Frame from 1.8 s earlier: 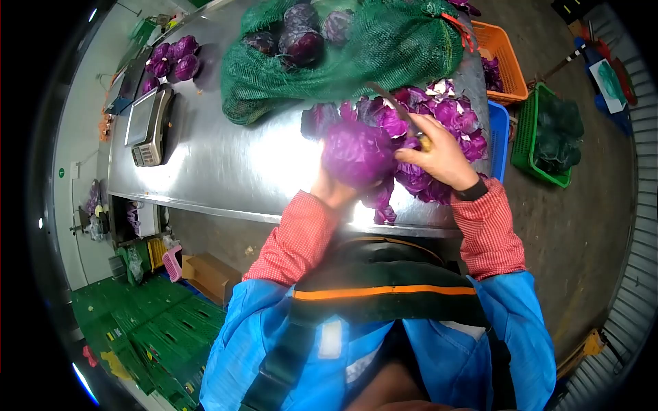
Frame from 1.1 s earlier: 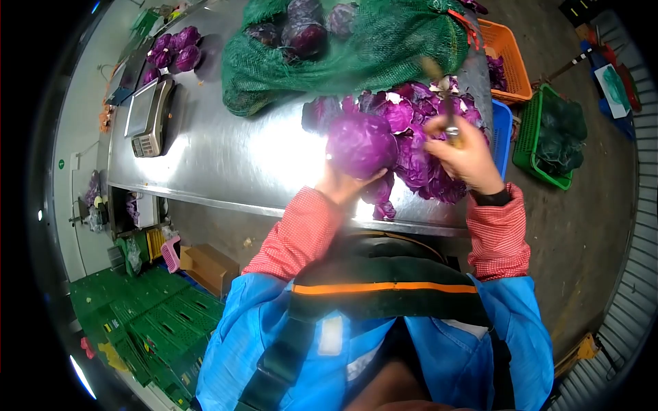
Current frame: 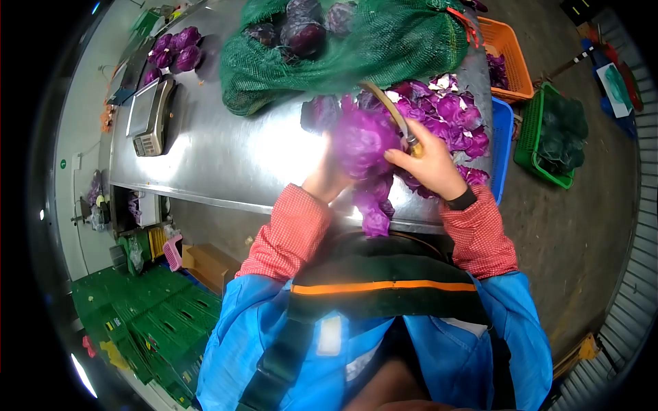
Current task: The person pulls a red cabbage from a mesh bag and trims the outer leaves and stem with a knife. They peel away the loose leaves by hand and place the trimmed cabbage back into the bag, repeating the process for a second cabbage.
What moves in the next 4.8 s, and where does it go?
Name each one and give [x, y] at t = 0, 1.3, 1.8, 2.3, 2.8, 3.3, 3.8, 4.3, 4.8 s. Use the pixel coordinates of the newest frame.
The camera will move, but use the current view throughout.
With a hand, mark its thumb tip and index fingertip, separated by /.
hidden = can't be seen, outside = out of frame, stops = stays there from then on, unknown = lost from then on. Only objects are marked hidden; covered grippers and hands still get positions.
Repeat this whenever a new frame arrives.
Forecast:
bright purple cabbage: [365, 142] [196, 176] stops
dark red cabbage: hidden hidden hidden [373, 40] [376, 49] [430, 114] [408, 116] [405, 116] [373, 129]
curved knife with yellow handle: [397, 117] hidden [488, 94] [444, 79] [394, 68] [454, 113] [436, 115] [416, 118] [395, 121]
large pile of purple cabbage leaves: [432, 132] [477, 142] [498, 121] [498, 121] [498, 121] [498, 121] [498, 121] [498, 121] hidden
left hand: [329, 126]/[371, 128] [468, 108]/[442, 79] [386, 42]/[356, 22] [339, 48]/[353, 63] [333, 44]/[345, 45] [432, 125]/[433, 89] [425, 136]/[398, 92] [423, 138]/[399, 94] [384, 152]/[352, 112]
right hand: [385, 159]/[392, 123] [441, 183]/[444, 165] [484, 106]/[491, 94] [377, 29]/[394, 33] [387, 77]/[399, 68] [445, 115]/[442, 118] [434, 146]/[439, 145] [429, 133]/[430, 134] [403, 140]/[404, 134]

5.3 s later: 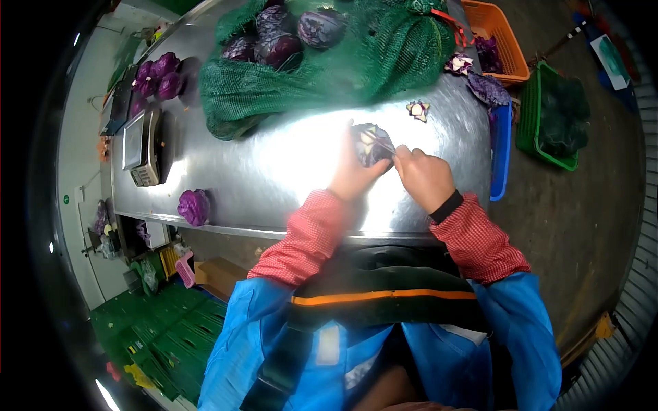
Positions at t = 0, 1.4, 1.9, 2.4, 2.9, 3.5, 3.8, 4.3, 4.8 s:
dark red cabbage: [369, 148] [377, 144] [384, 140] [359, 149] [369, 157] [350, 158] [376, 156] [396, 147] [400, 141]
curved knife with yellow handle: [387, 147] [394, 147] [394, 111] [414, 108] [392, 128] [450, 120] [396, 139] [419, 160] [411, 145]
small bunch of peeled cabbage leaves: hidden [417, 120] [417, 120] [408, 130] [429, 129] [422, 138] [426, 132] stops
left hand: [389, 161]/[353, 121] [396, 156]/[357, 110] [402, 158]/[369, 110] [366, 159]/[345, 122] [373, 178]/[362, 128] [330, 142]/[339, 138] [375, 185]/[349, 151] [413, 159]/[379, 117] [416, 154]/[383, 113]
right hand: [401, 158]/[406, 159] [408, 161]/[417, 162] [394, 129]/[407, 108] [421, 132]/[429, 124] [387, 160]/[390, 140] [435, 145]/[440, 137] [382, 172]/[399, 146] [426, 173]/[433, 173] [433, 134]/[440, 130]

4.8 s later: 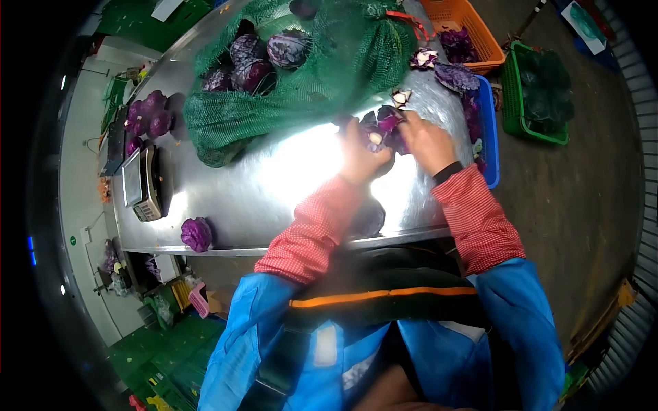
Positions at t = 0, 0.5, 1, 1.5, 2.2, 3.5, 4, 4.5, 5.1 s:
dark red cabbage: [374, 142] [355, 162] [354, 163] [349, 163] [358, 170] [354, 168] [340, 175] [366, 165] [369, 161]
curved knife with yellow handle: [385, 144] [377, 133] [369, 124] [367, 120] [375, 147] [390, 142] [403, 111] [388, 143] [387, 168]
small bunch of peeled cabbage leaves: [394, 125] [388, 129] [402, 125] [402, 125] [402, 125] [402, 125] [402, 134] [409, 128] [409, 128]
left hand: [391, 151]/[354, 118] [367, 184]/[344, 135] [363, 185]/[340, 136] [337, 168]/[334, 135] [349, 175]/[345, 138] [319, 154]/[357, 142] [324, 158]/[364, 153] [354, 207]/[324, 146] [389, 176]/[353, 137]
right hand: [404, 129]/[410, 124] [395, 131]/[408, 120] [371, 132]/[379, 132] [367, 147]/[369, 128] [382, 175]/[380, 158] [391, 174]/[396, 145] [400, 137]/[405, 136] [397, 140]/[371, 156] [400, 178]/[407, 178]

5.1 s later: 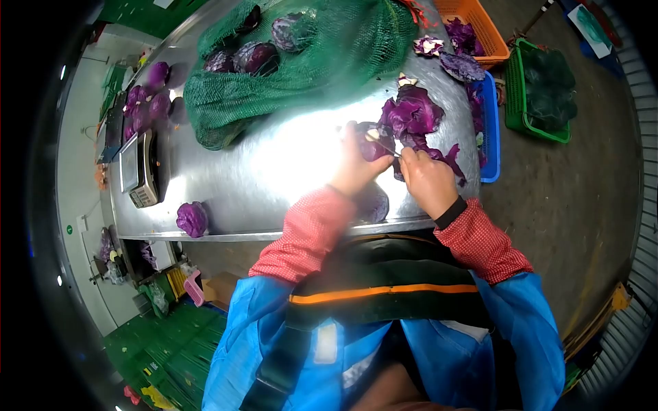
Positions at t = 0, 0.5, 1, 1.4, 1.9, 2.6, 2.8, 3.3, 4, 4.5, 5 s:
dark red cabbage: [372, 144] [382, 136] [368, 152] [395, 170] [364, 174] [361, 153] [355, 147] [346, 162] [351, 168] stops
curved knife with yellow handle: [391, 151] [400, 129] [399, 101] [404, 104] [397, 117] [385, 139] [402, 145] [371, 129] [392, 112] stops
small bunch of peeled cabbage leaves: [413, 113] [413, 113] [413, 109] [415, 108] [432, 108] stops
left hand: [393, 160]/[357, 119] [401, 151]/[367, 116] [385, 171]/[358, 128] [372, 185]/[354, 145] [373, 192]/[360, 152] [370, 156]/[347, 129] [345, 132]/[335, 126] [336, 165]/[321, 140] [352, 170]/[338, 145] [344, 172]/[335, 146] [346, 171]/[337, 143]
right hand: [404, 162]/[411, 162] [417, 135]/[422, 135] [398, 122]/[407, 116] [409, 127]/[417, 122] [414, 132]/[427, 119] [388, 168]/[389, 161] [399, 176]/[402, 170] [370, 155]/[379, 152] [396, 130]/[406, 129] [396, 138]/[404, 132] [393, 130]/[403, 127]

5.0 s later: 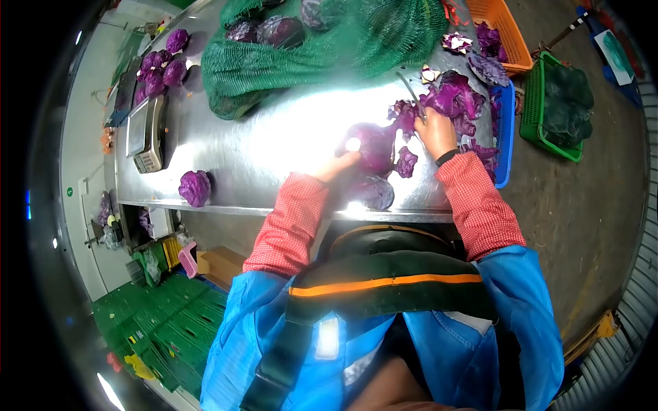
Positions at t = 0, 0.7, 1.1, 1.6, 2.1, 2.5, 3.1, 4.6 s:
dark red cabbage: [367, 150] [365, 149] [378, 139] [372, 118] [369, 113] [378, 118] [362, 139] [350, 140]
curved knife with yellow handle: [413, 98] [415, 117] [393, 121] [400, 119] [392, 116] [383, 108] [371, 97] [356, 109]
left hand: [362, 153]/[355, 124] [369, 150]/[365, 120] [407, 153]/[372, 119] [391, 131]/[355, 99] [388, 121]/[350, 89] [400, 129]/[368, 95] [377, 164]/[348, 117] [357, 155]/[341, 116]
right hand: [413, 119]/[422, 119] [415, 140]/[422, 130] [401, 145]/[407, 142] [403, 135]/[405, 130] [404, 122]/[409, 125] [416, 98]/[420, 96] [367, 115]/[376, 109] [369, 143]/[369, 120]

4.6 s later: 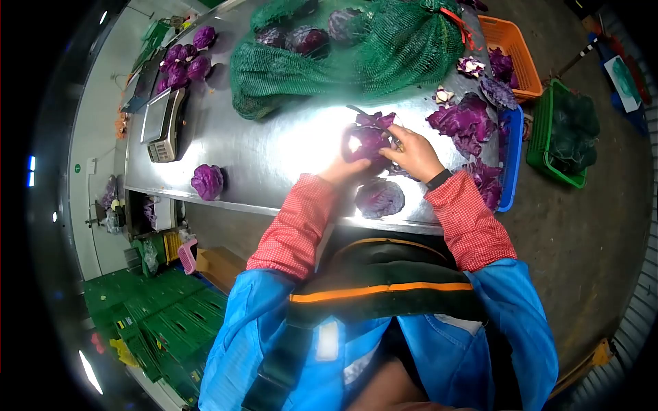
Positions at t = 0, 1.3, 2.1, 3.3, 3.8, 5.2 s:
dark red cabbage: [366, 149] [366, 159] [365, 165] [373, 153] [354, 171] [358, 136]
curved knife with yellow handle: [374, 121] hidden hidden [394, 119] hidden [387, 105]
left hand: [373, 163]/[359, 126] [367, 179]/[360, 129] [362, 184]/[359, 132] [384, 170]/[370, 135] [351, 177]/[343, 148] [315, 128]/[351, 123]
right hand: [384, 153]/[385, 133] [381, 119]/[390, 117] [384, 132]/[389, 130] [391, 125]/[398, 123] [406, 144]/[412, 140] [385, 133]/[382, 125]

